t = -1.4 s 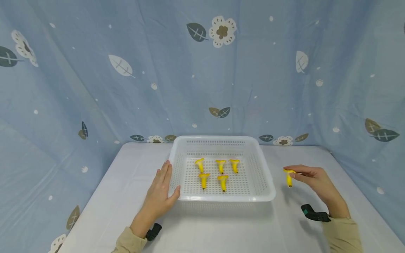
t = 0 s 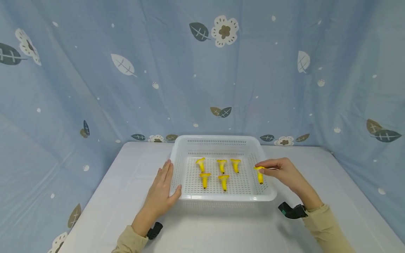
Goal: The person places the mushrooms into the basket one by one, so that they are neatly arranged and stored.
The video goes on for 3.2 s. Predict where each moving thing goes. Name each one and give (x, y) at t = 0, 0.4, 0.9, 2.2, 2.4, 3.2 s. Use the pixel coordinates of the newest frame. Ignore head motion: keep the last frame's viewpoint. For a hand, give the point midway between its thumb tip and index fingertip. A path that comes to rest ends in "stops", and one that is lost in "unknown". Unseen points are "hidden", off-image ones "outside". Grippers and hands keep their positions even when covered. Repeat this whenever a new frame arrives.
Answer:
yellow mushroom: (260, 175) (255, 170) (244, 168) (240, 181) stops
right hand: (259, 170) (251, 165) (240, 164) (239, 177) stops

